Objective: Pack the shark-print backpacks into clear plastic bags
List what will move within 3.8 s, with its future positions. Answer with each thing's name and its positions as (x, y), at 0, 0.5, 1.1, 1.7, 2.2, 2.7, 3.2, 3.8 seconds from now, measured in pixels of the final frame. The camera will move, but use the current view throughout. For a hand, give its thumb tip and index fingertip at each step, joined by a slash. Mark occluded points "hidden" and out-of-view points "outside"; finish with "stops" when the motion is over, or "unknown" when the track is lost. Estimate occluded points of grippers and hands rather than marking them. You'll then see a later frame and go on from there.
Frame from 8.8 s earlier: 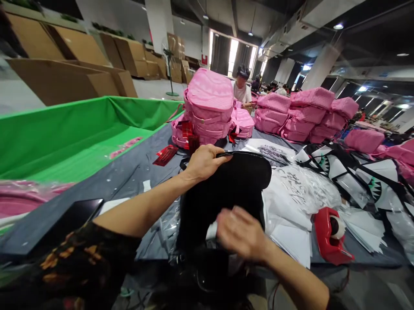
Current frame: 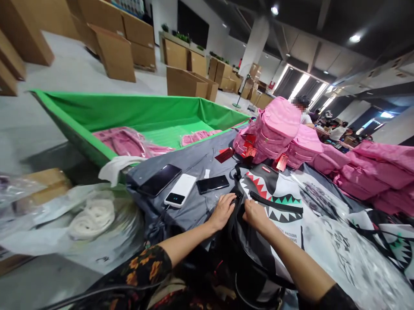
black and white shark-print backpack: (268, 228) (272, 225) (266, 233) (270, 209) (274, 222) (263, 225) (269, 221) (272, 223)
left hand: (233, 204)/(237, 199) (232, 204)/(239, 193) (231, 211)/(224, 217) (262, 241)/(256, 253) (265, 282)/(275, 260) (242, 275)/(267, 288) (259, 302)/(270, 299) outside/(293, 305)
right hand: (247, 214)/(245, 208) (242, 232)/(242, 238) (242, 203)/(234, 203) (274, 230)/(263, 223) (293, 297)/(288, 289) (308, 232)/(306, 231) (303, 302)/(301, 290) (281, 300)/(283, 286)

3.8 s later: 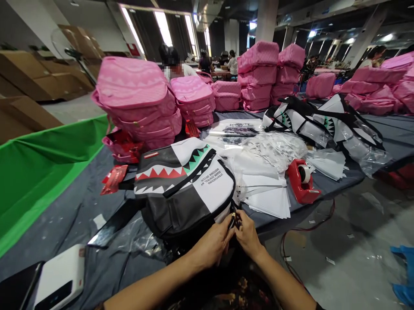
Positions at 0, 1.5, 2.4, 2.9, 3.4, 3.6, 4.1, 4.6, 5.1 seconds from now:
black and white shark-print backpack: (186, 191) (180, 193) (178, 193) (173, 188) (172, 192) stops
translucent white wrapping sheet: hidden hidden hidden hidden (263, 202) (263, 200) (264, 203) (234, 261) (197, 261)
left hand: (238, 229)/(238, 218) (216, 234)/(219, 240) (189, 242)/(196, 239) (193, 237)/(198, 232) (206, 234)/(213, 219) (197, 238)/(200, 227) (237, 266)/(245, 253) (227, 269)/(237, 266) (169, 244)/(175, 244)

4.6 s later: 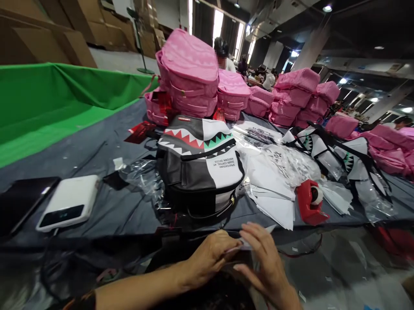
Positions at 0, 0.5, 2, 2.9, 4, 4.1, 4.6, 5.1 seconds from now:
black and white shark-print backpack: (201, 165) (201, 165) (199, 164) (202, 164) (207, 148) (211, 140) (213, 157) (209, 157)
translucent white wrapping sheet: (245, 245) (207, 233) (226, 214) (216, 219) (210, 187) (214, 176) (223, 169) (217, 189)
left hand: (239, 249)/(244, 252) (187, 207)/(188, 211) (200, 221)/(211, 216) (200, 225)/(211, 219) (186, 182)/(183, 170) (191, 176)/(186, 159) (197, 164)/(195, 167) (188, 187)/(195, 194)
right hand: (235, 261)/(237, 239) (222, 212)/(220, 213) (241, 194)/(243, 196) (229, 211)/(229, 208) (245, 191)/(243, 166) (249, 180)/(254, 158) (248, 170)/(247, 167) (242, 190)/(235, 192)

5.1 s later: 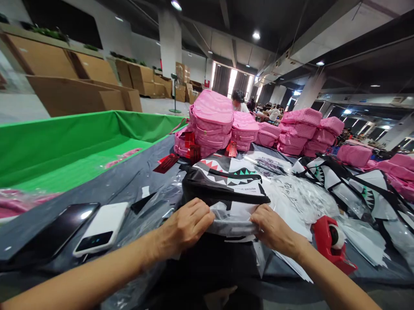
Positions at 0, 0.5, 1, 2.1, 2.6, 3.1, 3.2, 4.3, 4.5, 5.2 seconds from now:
black and white shark-print backpack: (225, 191) (224, 201) (221, 200) (223, 200) (228, 201) (223, 200) (224, 201) (221, 201) (222, 202) (223, 194)
translucent white wrapping sheet: (232, 224) (228, 252) (228, 259) (222, 264) (232, 263) (232, 261) (235, 261) (237, 248) (236, 262) (241, 244)
left hand: (208, 222)/(213, 229) (210, 247)/(213, 252) (217, 252)/(214, 254) (210, 271)/(217, 274) (222, 268)/(227, 265) (232, 272)/(221, 284) (231, 272)/(222, 283) (245, 271)/(238, 282) (240, 270)/(230, 284) (238, 261)/(235, 263)
right hand: (255, 226)/(248, 228) (246, 249)/(239, 251) (242, 251)/(236, 240) (245, 255)/(245, 258) (257, 254)/(261, 257) (254, 242)/(249, 252) (256, 243)/(254, 250) (236, 257)/(236, 259) (253, 271)/(254, 256) (345, 250)/(349, 261)

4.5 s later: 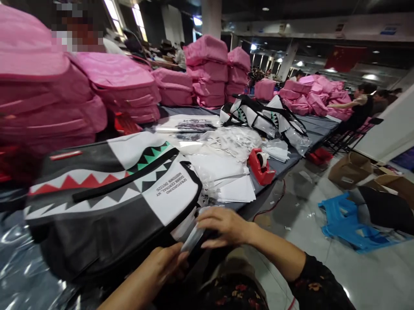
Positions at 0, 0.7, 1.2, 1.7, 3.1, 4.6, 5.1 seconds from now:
black and white shark-print backpack: (116, 207) (117, 195) (132, 190) (132, 192) (133, 192) (109, 236) (80, 216)
translucent white wrapping sheet: (193, 234) (194, 216) (195, 219) (193, 217) (194, 216) outside outside
clear plastic bag: (23, 271) (23, 271) (23, 271) (23, 271) (23, 271) (80, 237) (76, 224)
left hand: (187, 249)/(185, 264) (185, 240)/(184, 243) (200, 247)/(180, 249) (196, 234)/(181, 250) (188, 233)/(188, 218) (169, 259)/(178, 256) (155, 255)/(160, 248)
right hand: (202, 237)/(199, 224) (268, 166)/(272, 171) (233, 197)/(236, 206) (193, 232)/(196, 237) (199, 230)/(194, 232) (142, 187)/(131, 182) (229, 189)/(228, 187)

